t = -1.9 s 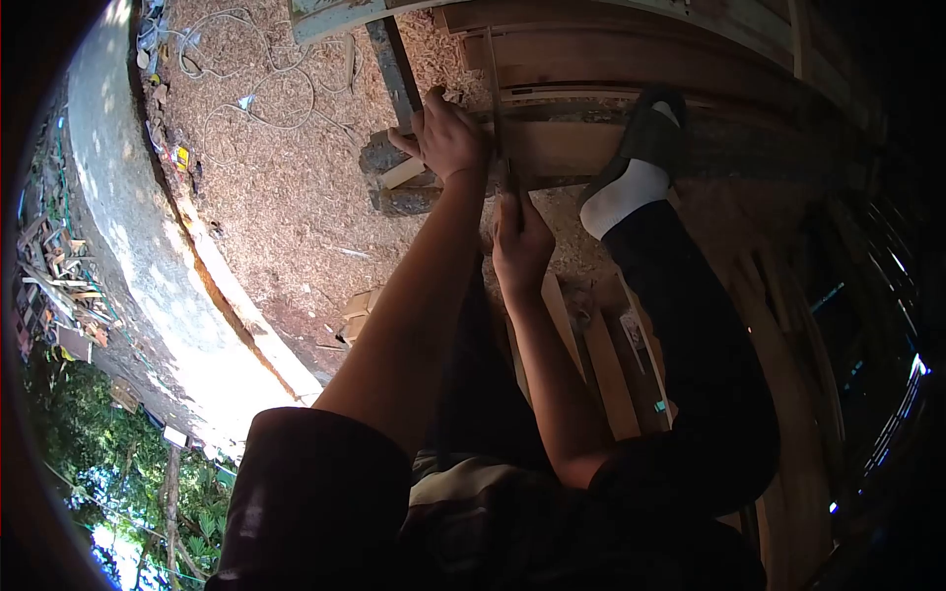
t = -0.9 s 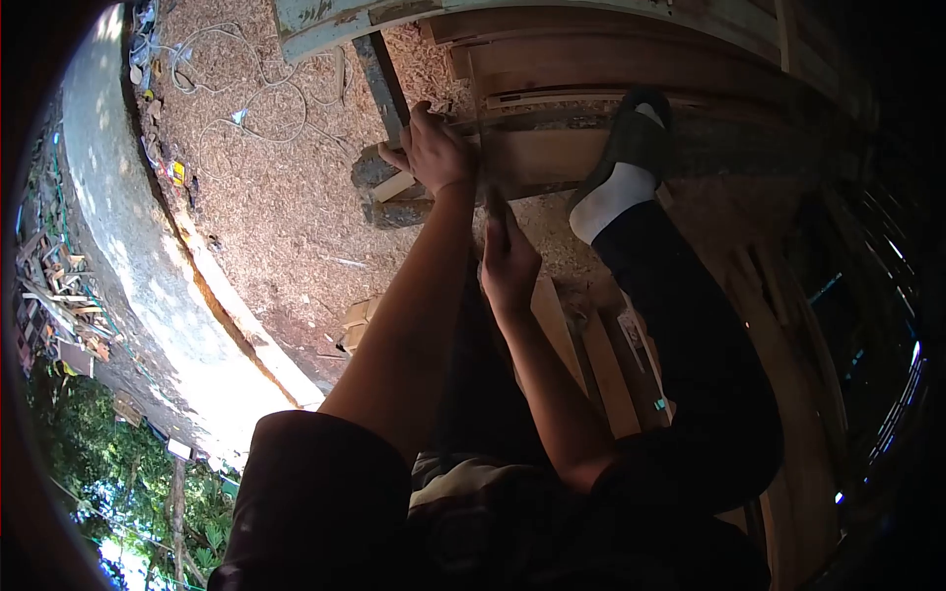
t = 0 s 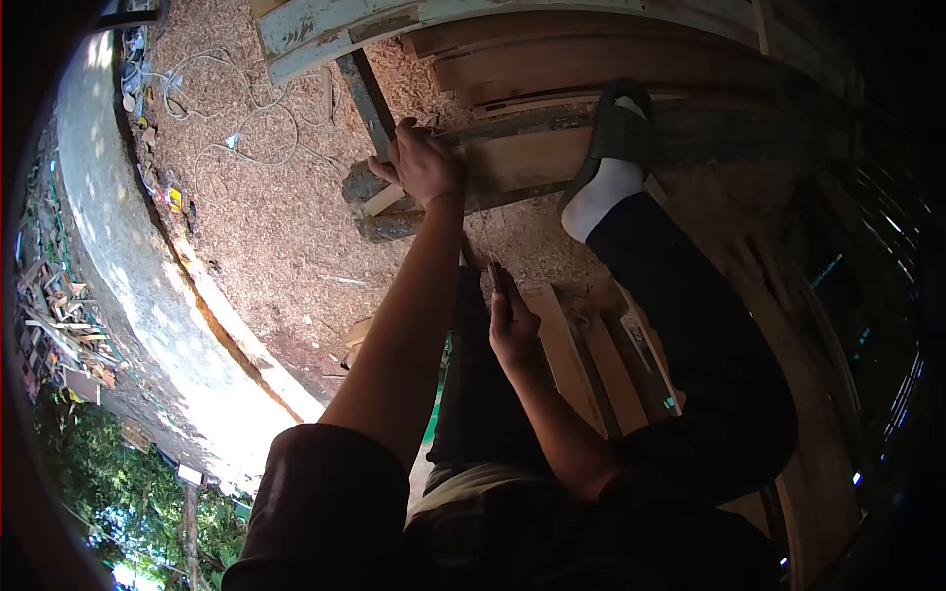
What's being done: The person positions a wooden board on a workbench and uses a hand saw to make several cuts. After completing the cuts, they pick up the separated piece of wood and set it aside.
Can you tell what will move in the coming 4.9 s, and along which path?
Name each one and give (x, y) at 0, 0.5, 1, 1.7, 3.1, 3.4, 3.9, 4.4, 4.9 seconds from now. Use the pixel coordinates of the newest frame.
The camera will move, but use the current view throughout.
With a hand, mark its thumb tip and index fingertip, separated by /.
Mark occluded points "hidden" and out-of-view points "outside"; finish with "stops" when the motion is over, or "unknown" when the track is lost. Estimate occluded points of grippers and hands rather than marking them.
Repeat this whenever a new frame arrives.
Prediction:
hand saw: (486, 244) (476, 181) (482, 239) (485, 242) (479, 199) (485, 230) (475, 181) (486, 227) (474, 168)
right hand: (499, 284)/(500, 260) (487, 240)/(489, 224) (499, 281)/(498, 258) (493, 285)/(495, 262) (496, 245)/(498, 223) (493, 270)/(498, 246) (483, 244)/(484, 232) (493, 269)/(490, 249) (483, 231)/(479, 222)

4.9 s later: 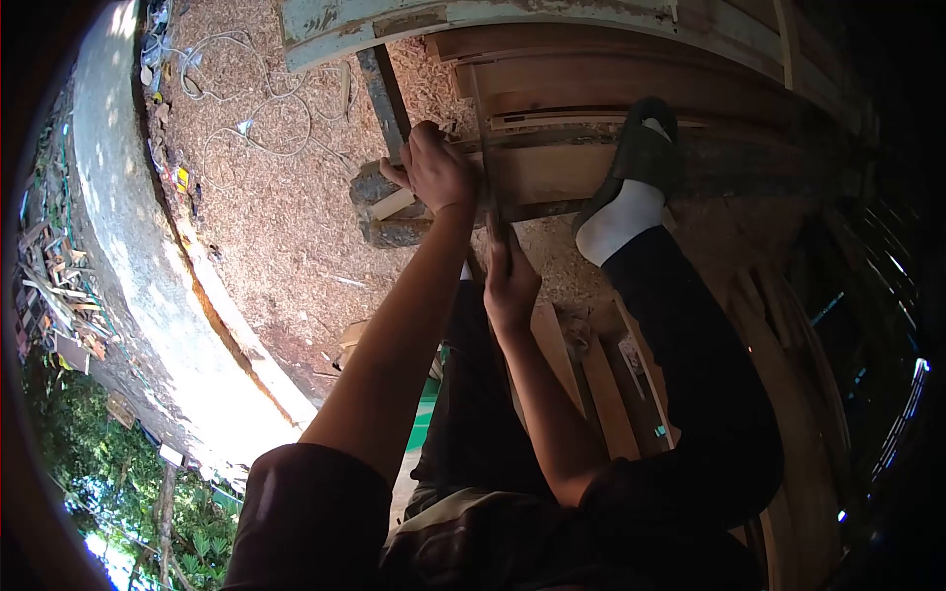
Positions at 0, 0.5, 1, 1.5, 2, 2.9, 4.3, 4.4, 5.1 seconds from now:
hand saw: (489, 180) (496, 254) (489, 177) (498, 256) (487, 184) (503, 228) (497, 234) (490, 176) (496, 217)
right hand: (493, 247)/(490, 237) (503, 301)/(505, 275) (494, 245)/(496, 231) (502, 297)/(507, 273) (491, 246)/(493, 230) (514, 287)/(517, 270) (503, 282)/(506, 258) (493, 246)/(491, 231) (496, 279)/(503, 258)

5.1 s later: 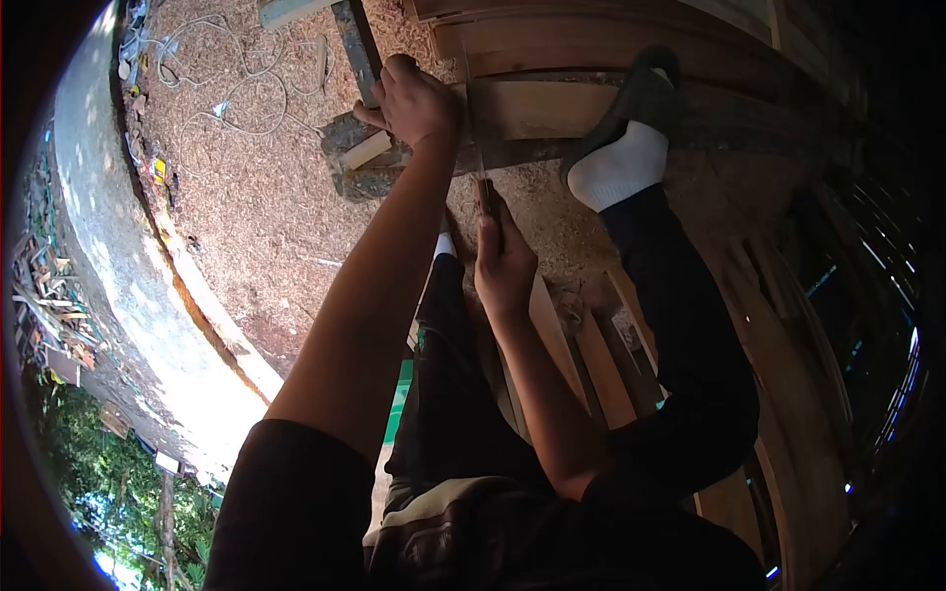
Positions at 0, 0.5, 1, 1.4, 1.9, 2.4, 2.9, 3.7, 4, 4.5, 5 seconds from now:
hand saw: (480, 155) (486, 237) (507, 257) (536, 148) (534, 153) (539, 158) (527, 161) (509, 145) (493, 161) (475, 167) (477, 165)
light wooden board: (532, 109) (539, 107) (540, 104) (543, 100) (547, 111) (552, 104) (549, 96) (547, 98) (541, 107) (523, 117) (528, 114)
left hand: (412, 71)/(413, 69) (414, 69)/(413, 64) (417, 65)/(414, 61) (420, 55)/(415, 53) (457, 145)/(464, 92) (462, 138)/(475, 95) (462, 124)/(467, 87) (462, 131)/(465, 91) (464, 147)/(467, 100) (437, 118)/(435, 81) (428, 68)/(422, 51)
right hand: (484, 222)/(489, 201) (495, 309)/(493, 283) (509, 332)/(514, 306) (529, 200)/(540, 172) (531, 205)/(542, 178) (536, 205)/(543, 171) (524, 207)/(531, 171) (504, 194)/(510, 157) (495, 214)/(504, 176) (480, 224)/(489, 190) (478, 221)/(486, 187)

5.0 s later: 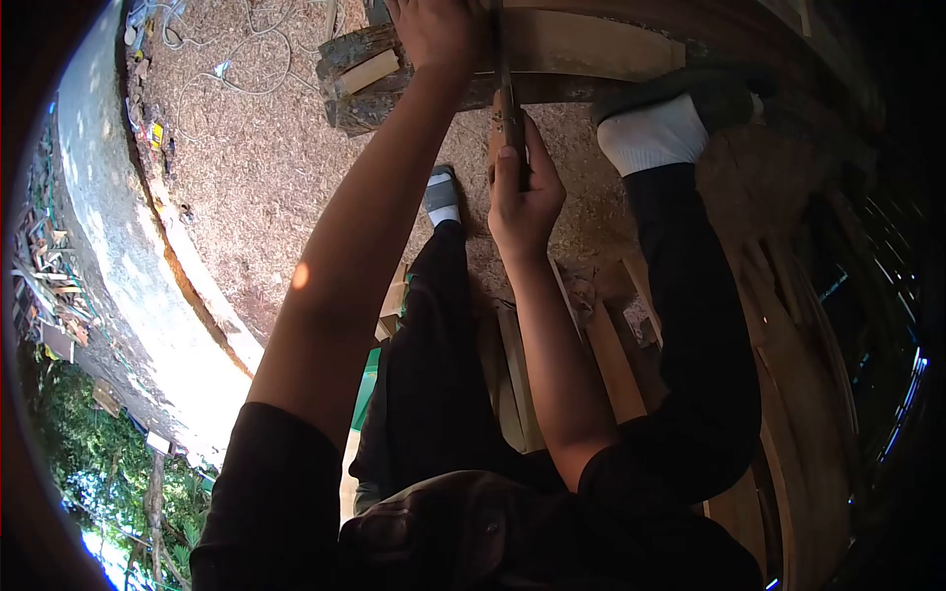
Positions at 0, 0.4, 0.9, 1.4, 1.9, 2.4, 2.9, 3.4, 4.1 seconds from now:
hand saw: (504, 81) (497, 88) (498, 82) (499, 85) (495, 101) (503, 63) (502, 112) (498, 88) (502, 86)
right hand: (501, 148)/(513, 112) (495, 162)/(512, 129) (500, 133)/(516, 107) (508, 144)/(523, 118) (503, 165)/(514, 137) (510, 110)/(519, 87) (513, 157)/(518, 136) (511, 162)/(523, 136) (515, 147)/(524, 123)

